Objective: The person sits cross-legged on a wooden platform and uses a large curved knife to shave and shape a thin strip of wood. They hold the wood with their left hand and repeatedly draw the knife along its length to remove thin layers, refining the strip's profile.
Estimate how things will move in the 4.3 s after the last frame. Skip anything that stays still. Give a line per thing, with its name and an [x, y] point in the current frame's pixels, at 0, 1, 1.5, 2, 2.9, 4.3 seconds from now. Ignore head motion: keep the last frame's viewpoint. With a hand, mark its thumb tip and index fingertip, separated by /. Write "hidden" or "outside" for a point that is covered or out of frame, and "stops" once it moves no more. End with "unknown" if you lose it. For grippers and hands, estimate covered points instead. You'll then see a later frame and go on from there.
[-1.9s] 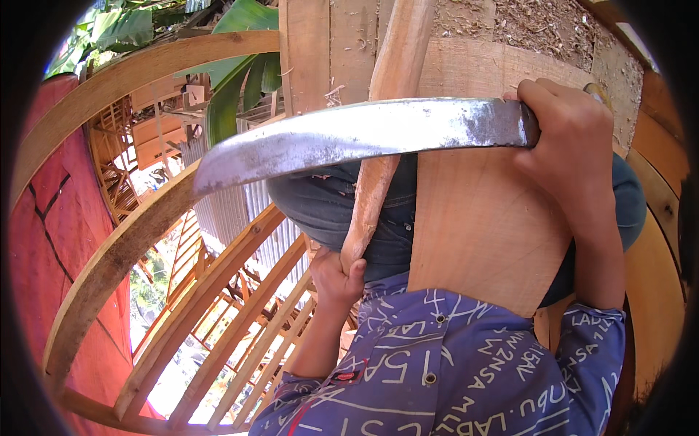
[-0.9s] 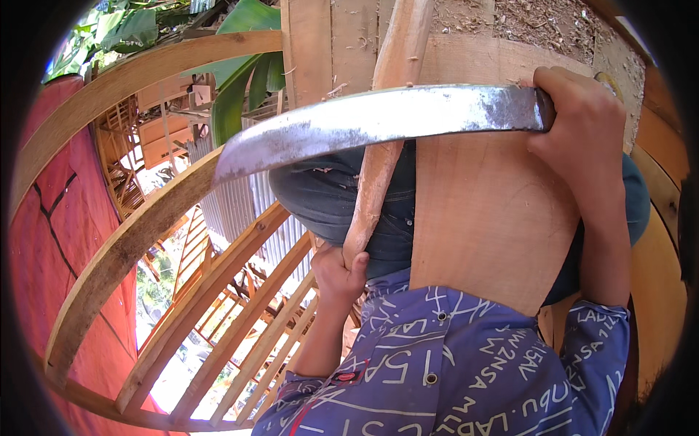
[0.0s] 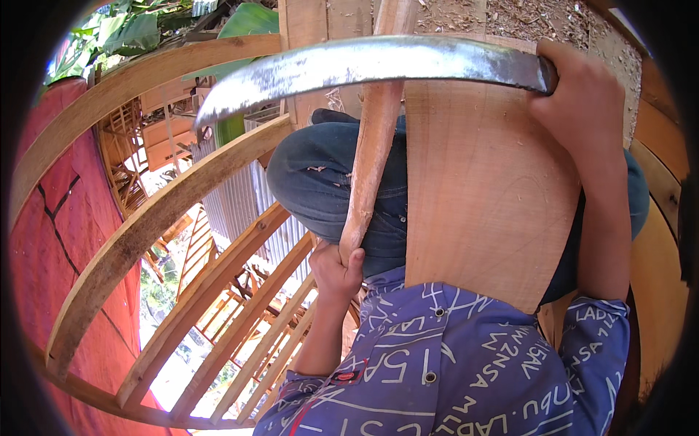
large curved knife: [437, 58] outside [526, 12] [425, 3] outside [518, 39]
long thin wooden stick: [377, 125] [347, 109] [346, 114] [378, 106] [431, 129] [432, 138]
left hand: [364, 247]/[345, 264] [349, 249]/[332, 261] [349, 246]/[332, 261] [364, 232]/[348, 244] [372, 242]/[357, 234] [360, 250]/[345, 243]
right hand: [547, 73]/[541, 44] [548, 60]/[550, 45] [562, 49]/[566, 37] [546, 61]/[551, 52] [577, 160]/[571, 168] [508, 212]/[520, 221]

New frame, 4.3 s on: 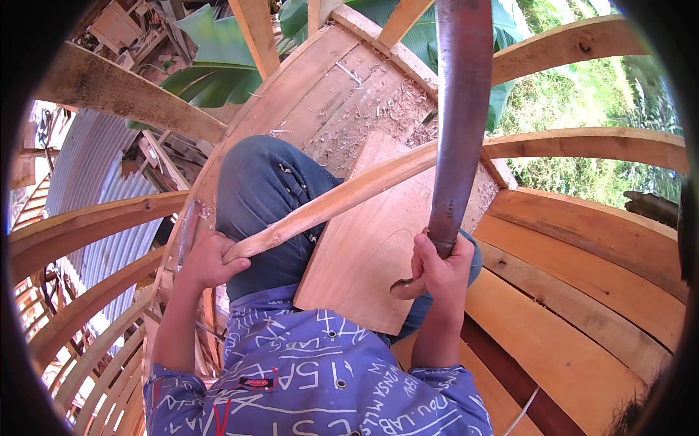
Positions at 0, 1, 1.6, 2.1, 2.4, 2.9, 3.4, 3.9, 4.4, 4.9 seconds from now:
large curved knife: [457, 153] [433, 154] [425, 161] [434, 164] [415, 164] [416, 169] [436, 159] [446, 157] [431, 157] [411, 171]
long thin wooden stick: [349, 194] [335, 191] [333, 190] [333, 191] [331, 186] [330, 185] stops
left hand: [250, 266]/[226, 260] [245, 260]/[217, 260] [243, 257]/[216, 262] [242, 253]/[214, 262] [242, 254]/[214, 261] [243, 254]/[212, 261] [242, 250]/[212, 259] stops
right hand: [416, 233]/[419, 243] [415, 223]/[416, 235] [410, 230]/[413, 240] [416, 231]/[417, 242] [406, 235]/[407, 241] [405, 239]/[408, 247] [413, 227]/[415, 237] [409, 228]/[410, 236] [409, 224]/[411, 234] [401, 240]/[404, 248]

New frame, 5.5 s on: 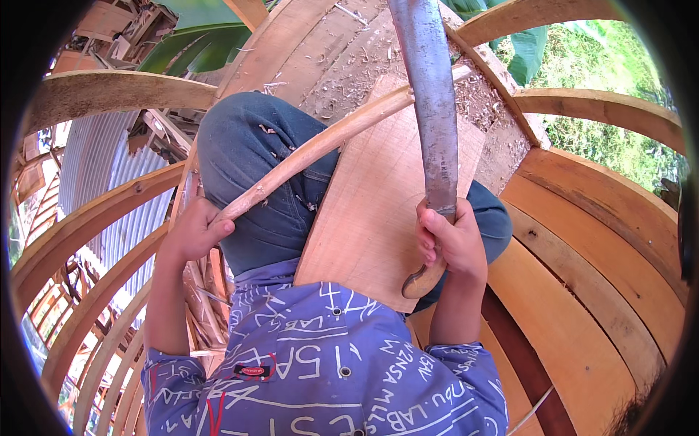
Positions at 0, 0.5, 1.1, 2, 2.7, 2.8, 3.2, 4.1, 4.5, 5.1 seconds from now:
large curved knife: [437, 125] [430, 126] [462, 116] [485, 118] [446, 132] [473, 125] [502, 120] [442, 133] stops
long thin wooden stick: [331, 138] [329, 136] [333, 131] [341, 136] [339, 139] [339, 143] [344, 145] [339, 136] [337, 143] [334, 156]
right hand: [422, 209]/[422, 224] [419, 205]/[416, 223] [425, 192]/[423, 205] [444, 200]/[438, 220] [423, 222]/[424, 233] [435, 212]/[433, 224] [451, 205]/[447, 219] [421, 217]/[421, 235] [423, 225]/[421, 241] [430, 238]/[420, 250]

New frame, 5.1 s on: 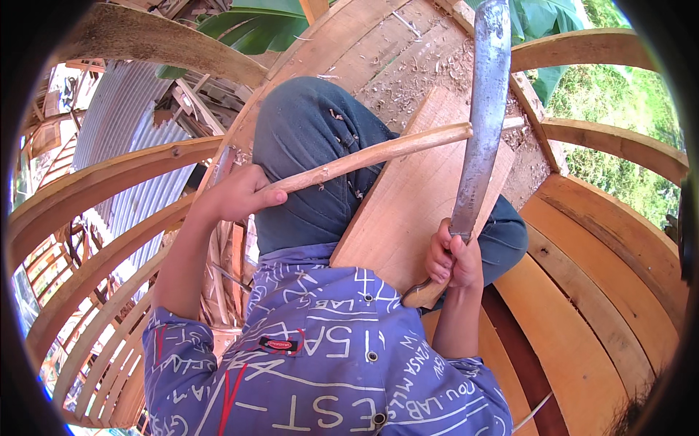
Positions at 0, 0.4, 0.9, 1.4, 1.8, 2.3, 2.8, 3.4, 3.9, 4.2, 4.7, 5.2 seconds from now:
large curved knife: [482, 147] [501, 146] [476, 147] [532, 148] [472, 158] [521, 153] [476, 159] [482, 168] [516, 156] [467, 169] [466, 171] [457, 169]
right hand: [465, 236]/[452, 248] [475, 221]/[461, 234] [454, 225]/[449, 240] [501, 219]/[483, 238] [441, 229]/[438, 243] [487, 219]/[473, 235] [454, 231]/[449, 244] [484, 242]/[461, 260] [482, 215]/[469, 233] [440, 236]/[436, 248] [464, 238]/[446, 255] [440, 232]/[435, 243]

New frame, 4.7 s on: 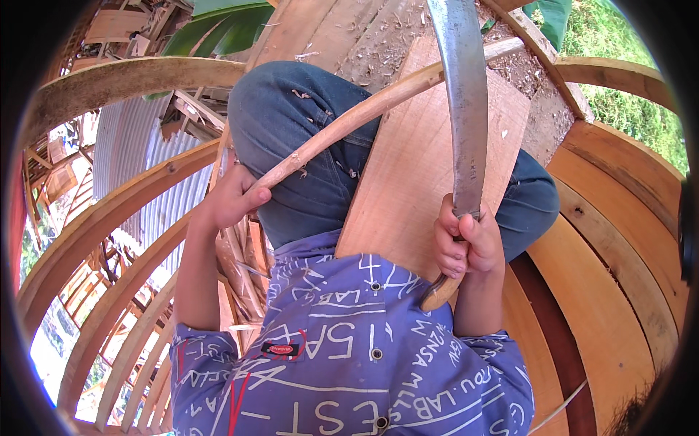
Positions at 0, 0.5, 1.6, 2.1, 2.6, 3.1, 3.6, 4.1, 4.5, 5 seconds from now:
large curved knife: [469, 129] [459, 127] [463, 129] [524, 111] [529, 125] [475, 135] [465, 141] [457, 138] [447, 139] [460, 136]
long thin wooden stick: [369, 109] [365, 112] [362, 107] [365, 105] [367, 106] [365, 101] [358, 100] [357, 101] [352, 100] [351, 95]
right hand: [475, 212]/[459, 232] [448, 205]/[446, 218] [448, 216]/[451, 232] [499, 185]/[491, 210] [476, 218]/[473, 235] [452, 233]/[452, 243] [456, 233]/[457, 248] [455, 230]/[449, 242] [449, 230]/[443, 242] [463, 222]/[454, 242]

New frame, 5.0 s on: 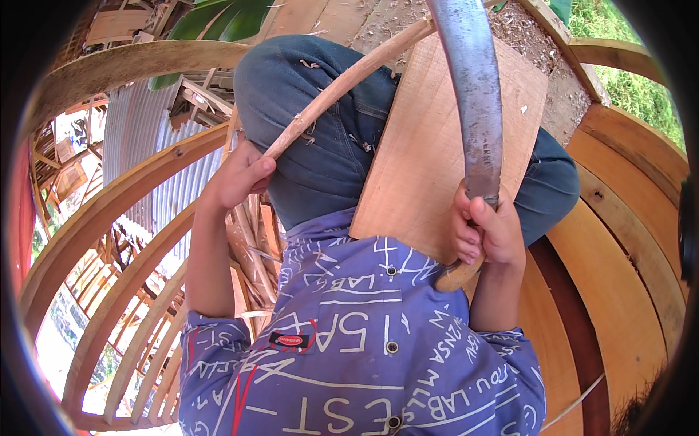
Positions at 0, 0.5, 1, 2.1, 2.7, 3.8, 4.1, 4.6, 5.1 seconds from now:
large curved knife: [479, 107] [461, 121] [464, 115] [484, 112] [491, 113] [466, 115] [465, 116] [459, 117] [462, 127]
right hand: [486, 197]/[475, 220] [462, 216]/[465, 232] [469, 213]/[460, 228] [473, 205]/[482, 190] [472, 217]/[481, 191] [446, 219]/[457, 208] [445, 224]/[455, 210] [440, 225]/[449, 210] [456, 231]/[464, 209]

